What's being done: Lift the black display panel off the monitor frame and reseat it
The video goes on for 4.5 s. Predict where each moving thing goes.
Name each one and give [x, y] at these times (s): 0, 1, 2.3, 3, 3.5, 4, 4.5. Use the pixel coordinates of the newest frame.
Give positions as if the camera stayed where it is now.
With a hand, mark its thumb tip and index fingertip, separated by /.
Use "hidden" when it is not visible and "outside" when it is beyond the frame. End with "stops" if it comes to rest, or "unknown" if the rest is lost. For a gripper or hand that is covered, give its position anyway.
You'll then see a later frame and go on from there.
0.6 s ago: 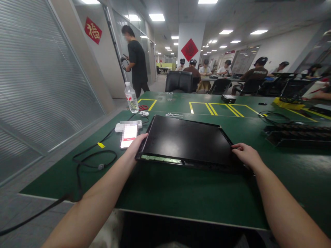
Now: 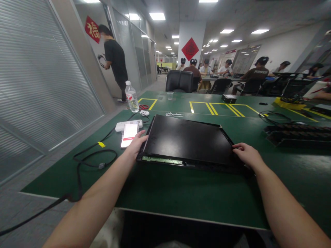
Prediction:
black display panel: [189, 139] [189, 140] [189, 140] [189, 141] [189, 139] [190, 135] [190, 131]
left hand: [154, 135]/[146, 131] [153, 134]/[151, 132] [154, 133]/[152, 132] [152, 137]/[152, 133] [155, 136]/[151, 132] [156, 134]/[151, 129] [148, 129]/[145, 126]
right hand: [233, 149]/[231, 148] [233, 149]/[231, 149] [233, 149]/[231, 149] [233, 150]/[231, 149] [232, 149]/[231, 149] [232, 145]/[232, 144] [235, 141]/[232, 137]

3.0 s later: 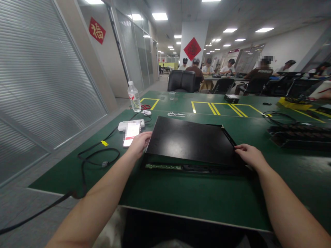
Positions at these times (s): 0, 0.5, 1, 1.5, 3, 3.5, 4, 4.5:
black display panel: [191, 141] [191, 139] [192, 135] [192, 131] hidden [270, 133] [264, 132] [263, 132]
left hand: [155, 137]/[154, 133] [157, 135]/[154, 132] [158, 133]/[153, 128] [150, 129]/[147, 126] [163, 146]/[164, 140] [164, 148]/[164, 142] stops
right hand: [235, 150]/[233, 149] [235, 150]/[234, 149] [235, 145]/[235, 145] [238, 141]/[235, 137] unknown

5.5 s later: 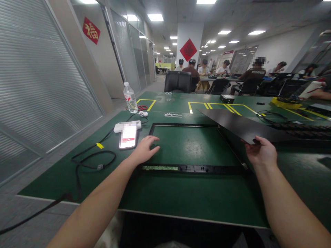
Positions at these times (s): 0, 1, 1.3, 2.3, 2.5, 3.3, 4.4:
black display panel: [251, 127] [207, 133] [203, 134] [192, 137] [187, 136] [182, 137] [185, 138]
left hand: [159, 147]/[161, 142] [142, 130]/[151, 131] [141, 130]/[149, 132] [140, 133]/[144, 125] [139, 132]/[143, 123] [142, 133]/[142, 121] [148, 136]/[148, 126]
right hand: [252, 138]/[257, 136] [253, 139]/[247, 128] [247, 140]/[240, 129] unknown

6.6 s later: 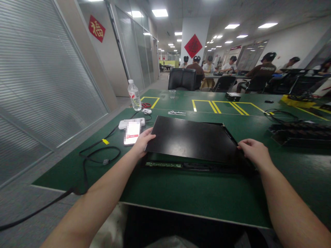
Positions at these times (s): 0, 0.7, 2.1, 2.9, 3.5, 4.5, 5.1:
left hand: [157, 136]/[158, 127] [157, 138]/[156, 129] [158, 137]/[155, 133] [159, 142]/[156, 138] [159, 144]/[156, 139] [152, 143]/[156, 136] [151, 143]/[157, 138]

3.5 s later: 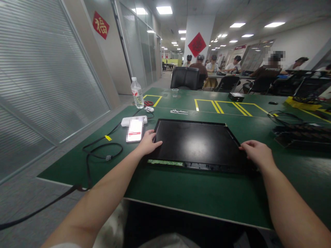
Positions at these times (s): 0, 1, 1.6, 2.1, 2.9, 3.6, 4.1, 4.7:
left hand: [161, 142]/[158, 137] [153, 141]/[158, 135] [153, 141]/[159, 136] [154, 136]/[155, 128] [156, 131]/[150, 127] [161, 131]/[152, 126] [159, 131]/[155, 129] [159, 131]/[156, 129]

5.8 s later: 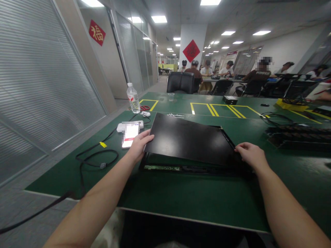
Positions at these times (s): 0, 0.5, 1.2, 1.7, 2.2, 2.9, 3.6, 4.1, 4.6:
black display panel: [189, 139] [192, 136] [197, 130] [209, 134] [257, 127] [272, 133] [270, 132] [270, 132] hidden
left hand: [157, 137]/[158, 130] [157, 138]/[157, 127] [148, 132]/[150, 126] [154, 131]/[158, 133] [162, 145]/[162, 140] [166, 153]/[166, 145] [166, 181]/[174, 158] [166, 178]/[174, 159] [168, 160]/[171, 150]
right hand: [236, 148]/[236, 150] [239, 147]/[237, 147] [252, 139]/[246, 134] [265, 140]/[258, 129] [272, 141]/[281, 140] [272, 138]/[281, 136] [263, 136]/[271, 134] [260, 139]/[269, 134] unknown

